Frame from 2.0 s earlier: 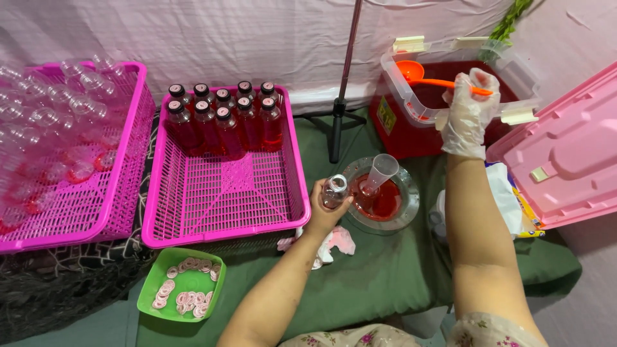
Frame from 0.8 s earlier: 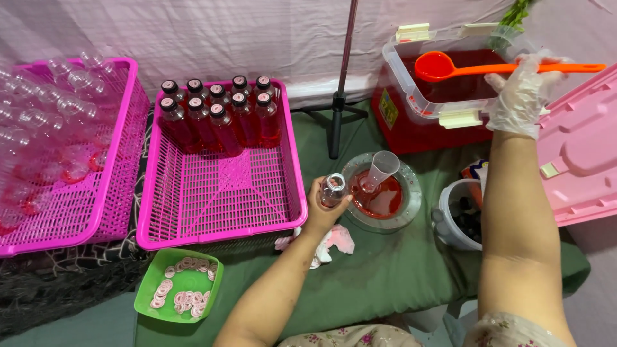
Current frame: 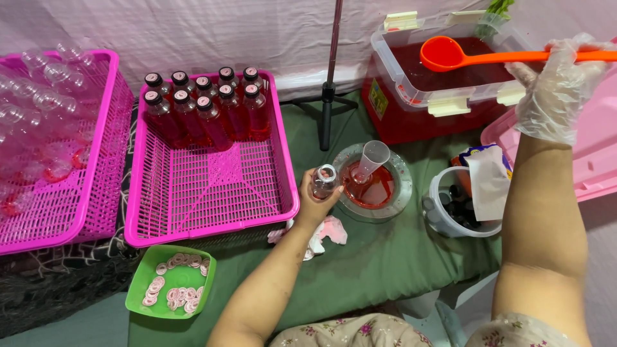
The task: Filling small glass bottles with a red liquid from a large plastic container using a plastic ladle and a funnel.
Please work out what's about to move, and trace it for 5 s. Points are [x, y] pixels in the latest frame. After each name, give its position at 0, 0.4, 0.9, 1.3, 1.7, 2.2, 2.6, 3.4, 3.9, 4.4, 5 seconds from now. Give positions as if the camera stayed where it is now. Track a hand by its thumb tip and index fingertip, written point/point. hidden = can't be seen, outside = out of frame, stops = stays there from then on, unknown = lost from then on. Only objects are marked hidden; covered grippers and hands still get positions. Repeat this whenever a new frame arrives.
orange plastic ladle: [501, 58] [507, 55] [506, 61] [489, 84] [464, 129] [462, 145] [457, 149] [442, 166] [491, 68] [429, 81] [425, 78]
right hand: [561, 43]/[583, 43] [577, 40]/[577, 41] [584, 42]/[579, 42] [565, 68]/[573, 67] [516, 115]/[524, 117] [504, 145]/[527, 145] [494, 155]/[518, 157] [471, 188]/[476, 200] [517, 63]/[554, 74] [463, 91]/[480, 88] [448, 128]/[493, 112]

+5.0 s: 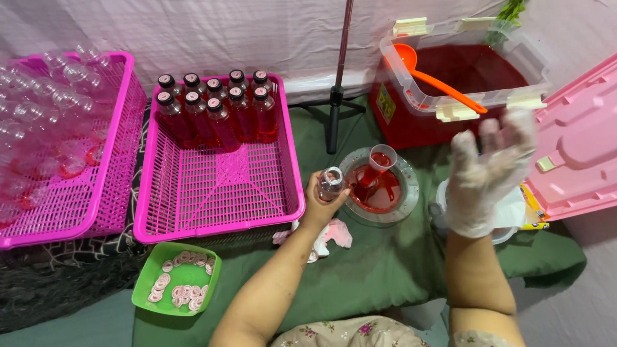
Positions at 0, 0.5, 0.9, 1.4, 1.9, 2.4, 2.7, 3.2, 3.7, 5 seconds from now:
right hand: [462, 131]/[506, 115] [360, 181]/[403, 131] [357, 173]/[387, 136] [355, 171]/[383, 140] [353, 172]/[381, 142] stops

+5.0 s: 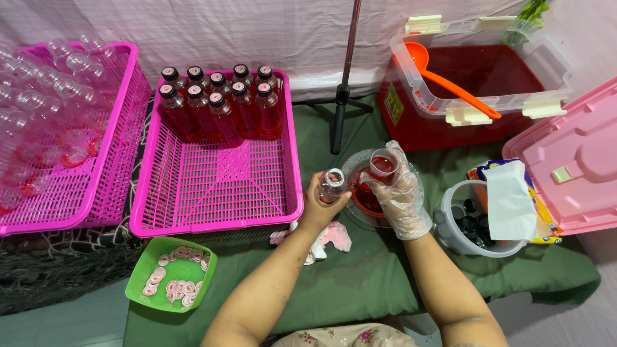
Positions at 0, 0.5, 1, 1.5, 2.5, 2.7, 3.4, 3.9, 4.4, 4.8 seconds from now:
clear plastic measuring cylinder: [380, 169] [380, 169] [380, 169] [381, 169] [386, 168] [378, 172] [357, 176] [352, 171] stops
right hand: [357, 177]/[386, 146] [356, 176]/[386, 145] [357, 174]/[387, 145] [357, 176]/[386, 147] [360, 175]/[390, 138] [360, 178]/[387, 138] [346, 182]/[348, 147] [344, 172]/[341, 137] [343, 165]/[341, 133] [348, 166]/[343, 136]

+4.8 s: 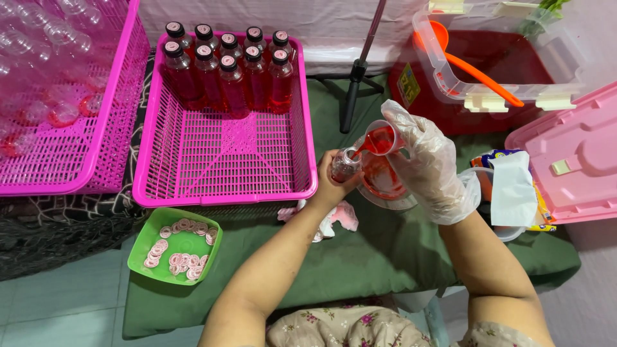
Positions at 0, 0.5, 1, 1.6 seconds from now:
right hand: [377, 143]/[379, 111] [378, 141]/[376, 113] [381, 144]/[382, 119] [394, 147]/[385, 114]

